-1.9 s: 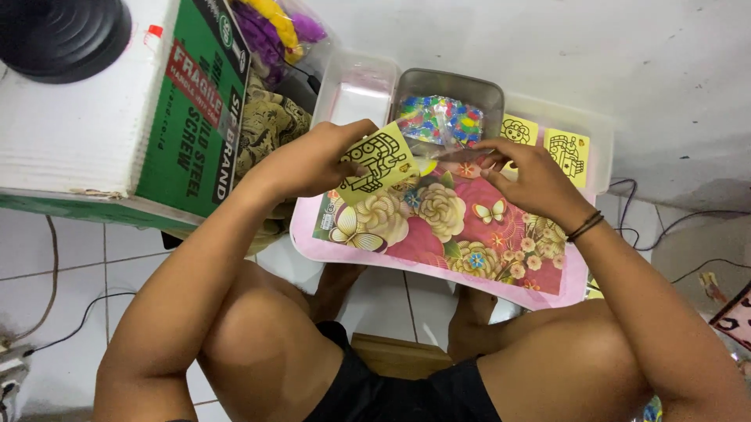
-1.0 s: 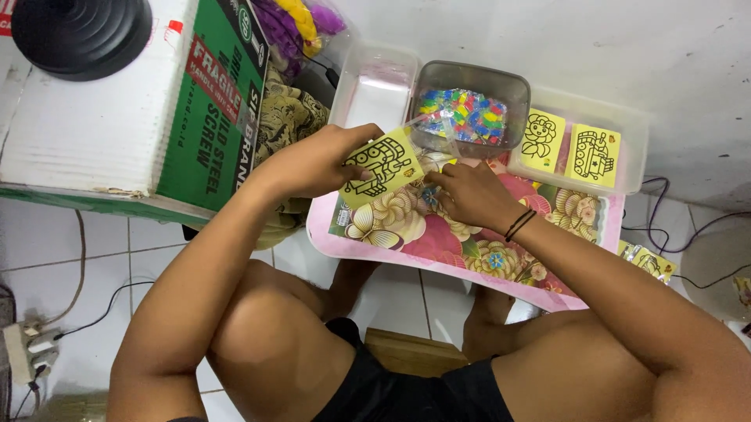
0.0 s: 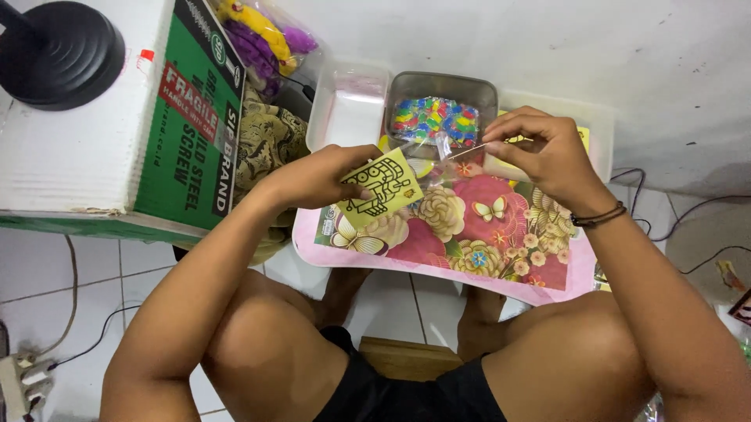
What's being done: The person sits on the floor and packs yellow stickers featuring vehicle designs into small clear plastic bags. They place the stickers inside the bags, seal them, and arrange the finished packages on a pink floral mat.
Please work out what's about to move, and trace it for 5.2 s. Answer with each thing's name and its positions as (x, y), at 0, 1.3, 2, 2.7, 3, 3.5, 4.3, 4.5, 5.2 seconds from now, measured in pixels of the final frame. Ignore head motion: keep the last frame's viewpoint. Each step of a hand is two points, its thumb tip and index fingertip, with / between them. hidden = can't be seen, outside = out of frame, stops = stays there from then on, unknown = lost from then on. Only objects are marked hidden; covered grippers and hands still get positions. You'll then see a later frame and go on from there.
yellow tank sticker with clear plastic bag: (383, 186) (425, 197) (430, 189) (431, 183) (436, 180) (444, 182) (447, 194) (450, 187) (458, 198)
thin small stick: (466, 151) (518, 163) hidden hidden hidden hidden hidden hidden hidden
left hand: (366, 195)/(381, 168) (401, 169)/(417, 172) (406, 178)/(419, 166) (404, 165)/(420, 156) (405, 160)/(422, 153) (419, 172)/(433, 157) (421, 170)/(442, 163) (426, 164)/(442, 159) (434, 185)/(431, 184)
right hand: (489, 149)/(488, 136) (494, 180)/(488, 188) (537, 139)/(482, 166) (528, 142)/(484, 161) (499, 171)/(489, 158) (501, 171)/(494, 161) (497, 185)/(483, 151) (501, 181)/(489, 146) (503, 183)/(491, 156)

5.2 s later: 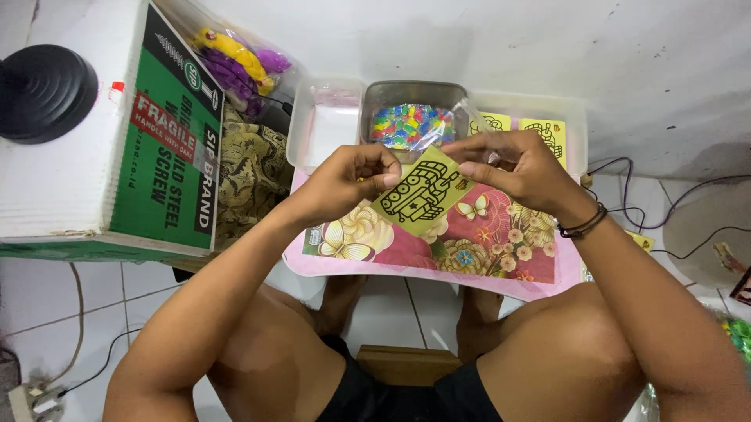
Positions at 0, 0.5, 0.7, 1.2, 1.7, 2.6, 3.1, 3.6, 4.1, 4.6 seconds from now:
yellow tank sticker with clear plastic bag: (424, 192) (424, 160) (428, 141) (382, 130) (358, 125) (362, 129) (386, 136) (416, 157) (425, 164) (425, 159)
small packet of blue, green and yellow pieces: hidden hidden hidden hidden hidden hidden (479, 123) (494, 139) (493, 149) (498, 141)
left hand: (400, 181)/(398, 181) (358, 119)/(381, 118) (390, 160)/(403, 140) (350, 132)/(362, 127) (322, 128)/(336, 121) (326, 129)/(340, 124) (352, 135)/(364, 131) (379, 154)/(392, 147) (388, 161)/(403, 146) (385, 156)/(402, 143)
right hand: (464, 173)/(450, 149) (474, 150)/(469, 118) (480, 137)/(480, 106) (503, 95)/(471, 108) (422, 122)/(421, 126) (437, 109)/(429, 106) (493, 119)/(483, 114) (509, 133)/(509, 118) (507, 147)/(526, 116) (522, 139)/(533, 113)

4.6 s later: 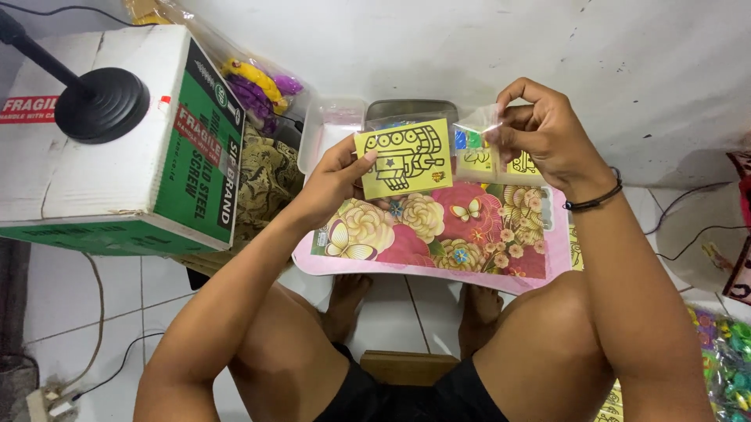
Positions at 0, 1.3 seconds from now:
yellow tank sticker with clear plastic bag: (407, 157) (406, 172)
small packet of blue, green and yellow pieces: (471, 140) (404, 157)
left hand: (372, 155)/(388, 145) (393, 165)/(392, 161)
right hand: (490, 137)/(499, 114) (419, 156)/(434, 166)

